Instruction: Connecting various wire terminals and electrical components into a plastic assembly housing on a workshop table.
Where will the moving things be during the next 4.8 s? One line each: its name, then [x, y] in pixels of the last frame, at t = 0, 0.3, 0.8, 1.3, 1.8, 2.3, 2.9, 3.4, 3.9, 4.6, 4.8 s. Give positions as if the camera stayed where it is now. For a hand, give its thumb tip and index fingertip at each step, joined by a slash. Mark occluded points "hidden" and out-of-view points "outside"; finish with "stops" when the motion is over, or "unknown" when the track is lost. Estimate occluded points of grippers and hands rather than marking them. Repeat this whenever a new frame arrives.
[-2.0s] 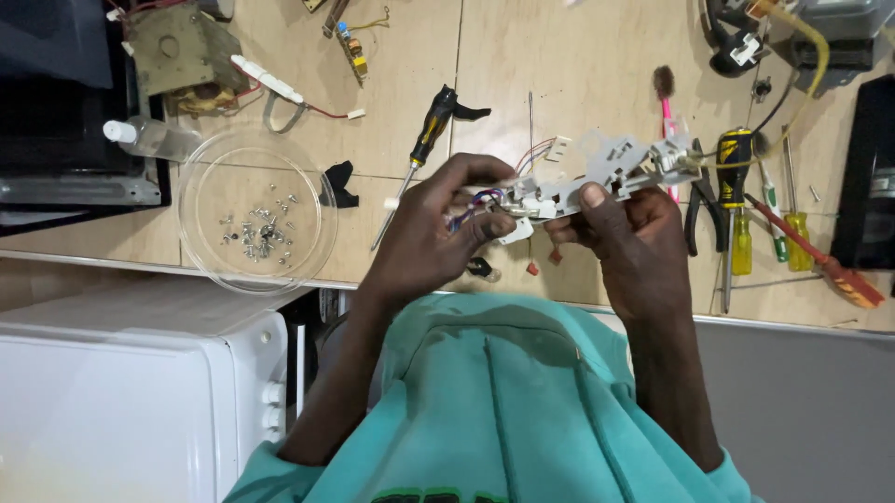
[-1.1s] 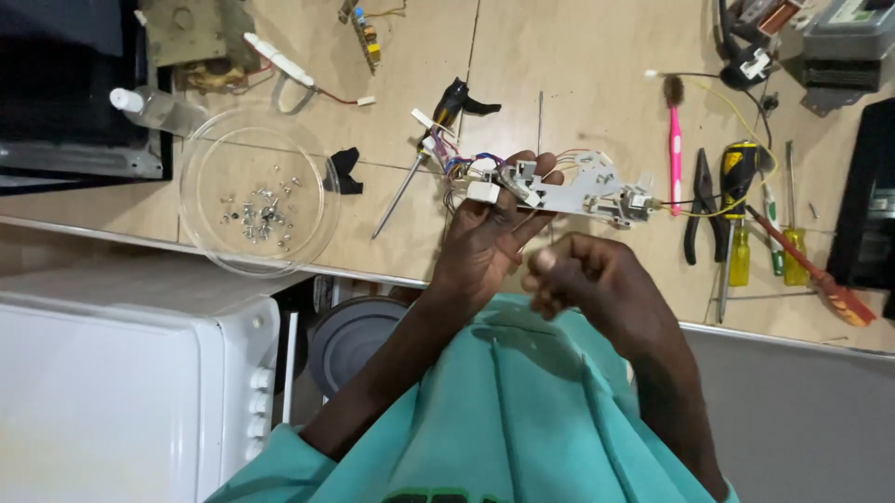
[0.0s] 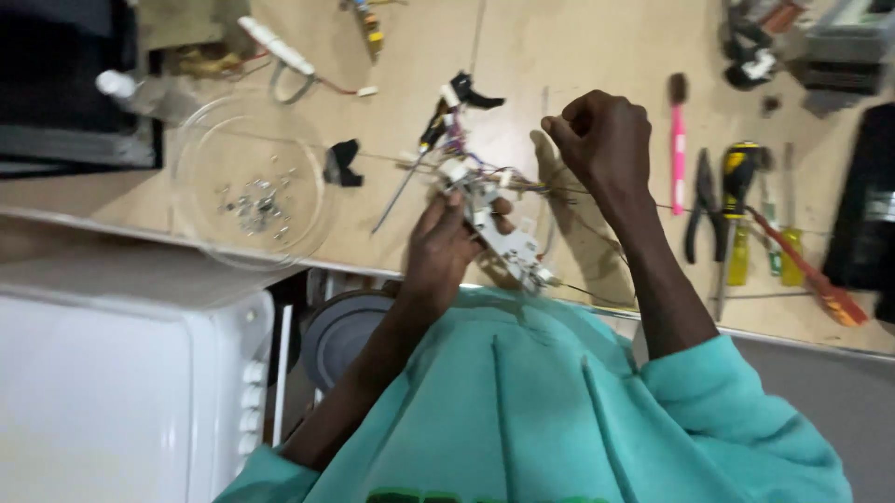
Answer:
grey plastic switch housing: [499, 235] [483, 246] [498, 223] [491, 217] [484, 223] [486, 225] [493, 210] [495, 197] [494, 199] stops
multicoloured wire harness with switches and bulb: [461, 154] [471, 145] [503, 153] [528, 160] [534, 154] [552, 152] [554, 150] [558, 149] [561, 151] [571, 140] [567, 139]
thin metal rod: [545, 115] [520, 111] [534, 121] [558, 140] [556, 142] [572, 138] [570, 146] [557, 164] [564, 157] [582, 134] [572, 134]
left hand: [456, 196]/[480, 192] [445, 187]/[471, 190] [469, 178]/[494, 179] [485, 177]/[507, 195] [466, 173]/[482, 209] [469, 179]/[506, 208] [465, 168]/[495, 163] [466, 163]/[477, 142] [470, 171]/[497, 171] [495, 181]/[494, 162] [498, 187]/[497, 169]
right hand: [548, 123]/[562, 135] [523, 147]/[548, 135] [633, 141]/[624, 153] [532, 170]/[537, 174] [534, 183]/[541, 179] [548, 166]/[555, 172] [550, 171]/[554, 178] [549, 170]/[550, 180] [550, 167]/[551, 169] [556, 167]/[564, 154] [548, 166]/[558, 152]

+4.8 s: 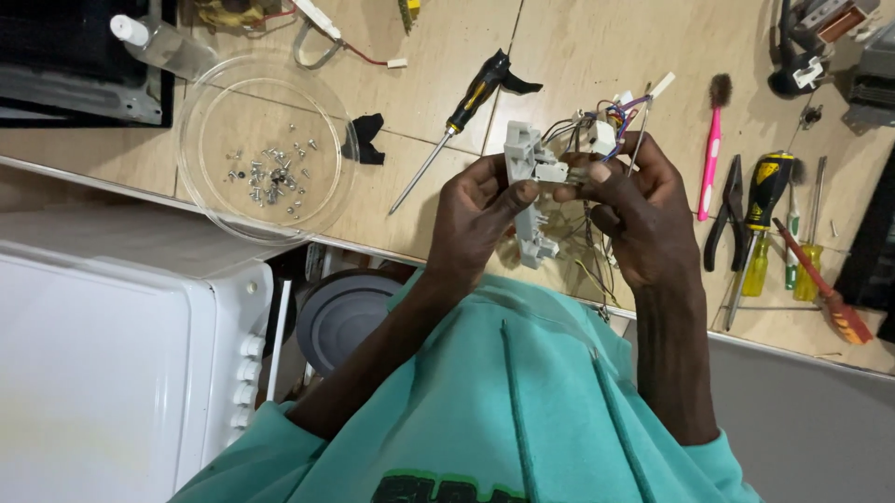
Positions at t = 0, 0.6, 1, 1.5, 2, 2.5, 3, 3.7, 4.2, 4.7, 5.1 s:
grey plastic switch housing: [527, 198] [539, 189] [543, 190] [539, 196] [538, 196] [540, 195] [523, 201] [458, 178] [438, 168] [444, 164] [430, 162]
multicoloured wire harness with switches and bulb: [607, 137] [607, 151] [610, 146] [608, 140] [621, 150] [627, 156] [612, 152] [629, 154] stops
thin metal rod: [639, 137] [635, 153] [639, 149] [643, 148] [653, 183] [655, 182] [679, 160] [656, 189] [643, 206] [652, 232] [652, 232]
left hand: [541, 184]/[537, 163] [550, 194]/[533, 171] [543, 189]/[539, 170] [518, 186]/[524, 161] [524, 186]/[524, 152] [529, 185]/[530, 154] [500, 171]/[522, 152] [423, 154]/[449, 145] [395, 141]/[426, 127] [409, 136]/[429, 119] [395, 141]/[412, 132]
right hand: [591, 165]/[601, 151] [580, 163]/[596, 164] [577, 159]/[593, 158] [583, 176]/[599, 154] [640, 146]/[648, 163] [639, 133]/[641, 150] [639, 182]/[635, 177] [683, 248]/[673, 219] [647, 228]/[651, 227] [758, 120]/[755, 119] [693, 104]/[693, 96]

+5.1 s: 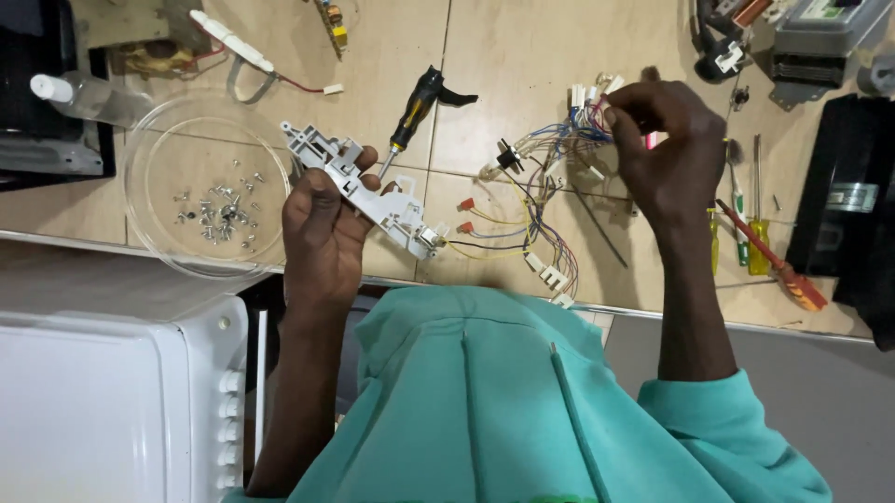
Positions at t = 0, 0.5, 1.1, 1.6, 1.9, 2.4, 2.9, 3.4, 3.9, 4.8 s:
grey plastic switch housing: [364, 193] [366, 192] [386, 190] [389, 193] [380, 189] [365, 190] [357, 189] [399, 183] [422, 193] [433, 212]
multicoloured wire harness with switches and bulb: [562, 151] [549, 164] [581, 162] [586, 177] [562, 179] [542, 163] [531, 160] [540, 168] [553, 176] [637, 233]
left hand: [323, 178]/[344, 165] [322, 176]/[349, 183] [341, 169]/[370, 151] [347, 170]/[371, 157] [332, 173]/[366, 161] [318, 172]/[352, 164] [317, 173]/[349, 160] [367, 163]/[390, 150] [382, 164]/[419, 155] [394, 170]/[424, 164]
right hand: [612, 109]/[610, 102] [544, 150]/[542, 123] [654, 102]/[641, 111] [709, 138]/[696, 157] [671, 146]/[659, 155] [592, 109]/[576, 131] [650, 118]/[642, 113] [622, 182]/[625, 169] [662, 149]/[656, 140] [720, 160]/[733, 140]

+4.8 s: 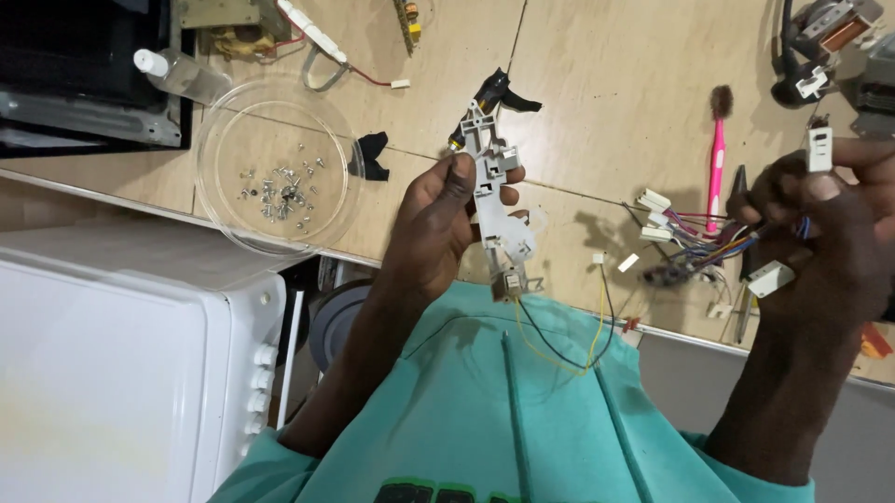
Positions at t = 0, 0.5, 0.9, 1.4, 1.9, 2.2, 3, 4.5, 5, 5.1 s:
grey plastic switch housing: [495, 207] [500, 218] [504, 218] [526, 207] [536, 208] [529, 205] [568, 211] [522, 192] [515, 187] [510, 188]
multicoloured wire harness with switches and bulb: [706, 249] [694, 249] [696, 282] [710, 342] [675, 375] [621, 334] [648, 318] [659, 296] [655, 315] [657, 311]
left hand: [464, 162]/[490, 160] [466, 163]/[505, 165] [476, 191]/[505, 162] [514, 214]/[508, 136] [543, 240]/[520, 149] [568, 261]/[515, 158] [594, 260]/[574, 152] [514, 119]/[555, 122] [498, 109]/[495, 44] [489, 106]/[482, 47]
right hand: [810, 181]/[826, 162] [796, 179]/[803, 168] [804, 188]/[795, 195] [795, 246]/[756, 228] [671, 283]/[659, 263] [596, 258]/[588, 229] [619, 214]/[612, 200] [598, 295]/[597, 273] [594, 272]/[615, 250] [585, 273]/[605, 259]

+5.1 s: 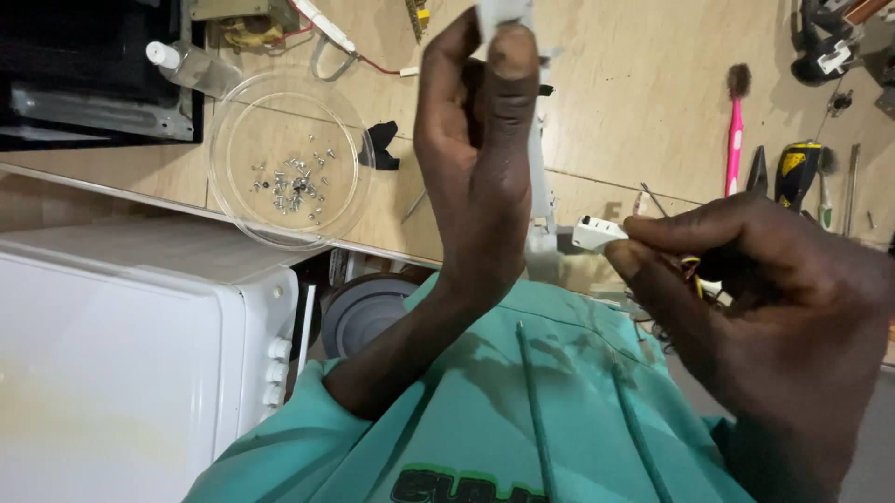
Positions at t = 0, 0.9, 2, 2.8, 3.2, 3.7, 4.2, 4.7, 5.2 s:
grey plastic switch housing: [536, 154] [620, 135] [882, 183] [673, 218] [655, 213] [679, 222] [745, 169] [754, 175] [697, 187]
multicoloured wire harness with switches and bulb: [688, 282] [705, 195] [832, 254] outside outside outside [865, 240] [797, 239] [762, 230]
left hand: [516, 61]/[504, 8] [591, 136]/[493, 114] [793, 328]/[749, 271] [706, 139]/[713, 139] [724, 142]/[694, 122] [757, 180]/[700, 153] [760, 188]/[731, 148] [772, 194]/[751, 155] [755, 159]/[720, 133]
right hand: [613, 243]/[634, 227] [613, 211]/[643, 251] outside/[854, 100] [812, 282]/outside [779, 250]/[794, 216] [751, 222]/[828, 175] [750, 193]/[823, 207] [744, 213]/[794, 190] [716, 188]/[748, 166]

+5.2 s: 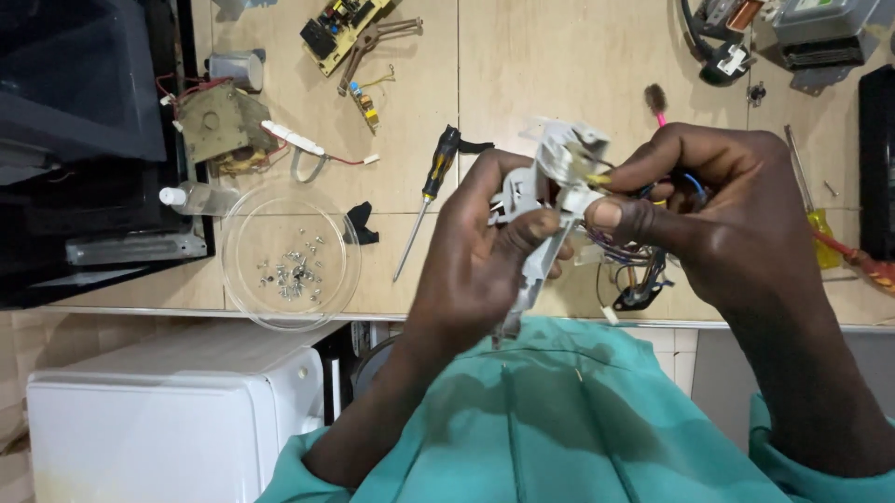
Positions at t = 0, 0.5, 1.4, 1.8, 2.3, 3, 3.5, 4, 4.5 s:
grey plastic switch housing: [540, 231] [517, 235] [517, 244] [539, 226] [546, 233] [539, 239] [528, 227] [535, 222] [524, 217]
multicoloured wire harness with switches and bulb: [636, 245] [607, 248] [614, 222] [628, 223] [630, 222] [632, 227] [635, 233] [641, 232] [581, 244]
left hand: [552, 208]/[558, 183] [524, 211]/[522, 180] [527, 202]/[539, 177] [542, 212]/[533, 156] [543, 213]/[535, 163] [539, 220]/[527, 182] [527, 216]/[515, 178] [541, 218]/[528, 175] [525, 208]/[516, 171]
right hand: [590, 219]/[611, 195] [572, 203]/[576, 199] [557, 235]/[598, 193] [584, 193]/[592, 192] [585, 181]/[593, 183] [584, 185]/[581, 179] [579, 189]/[577, 186] [590, 185]/[589, 203] [582, 200]/[579, 199]

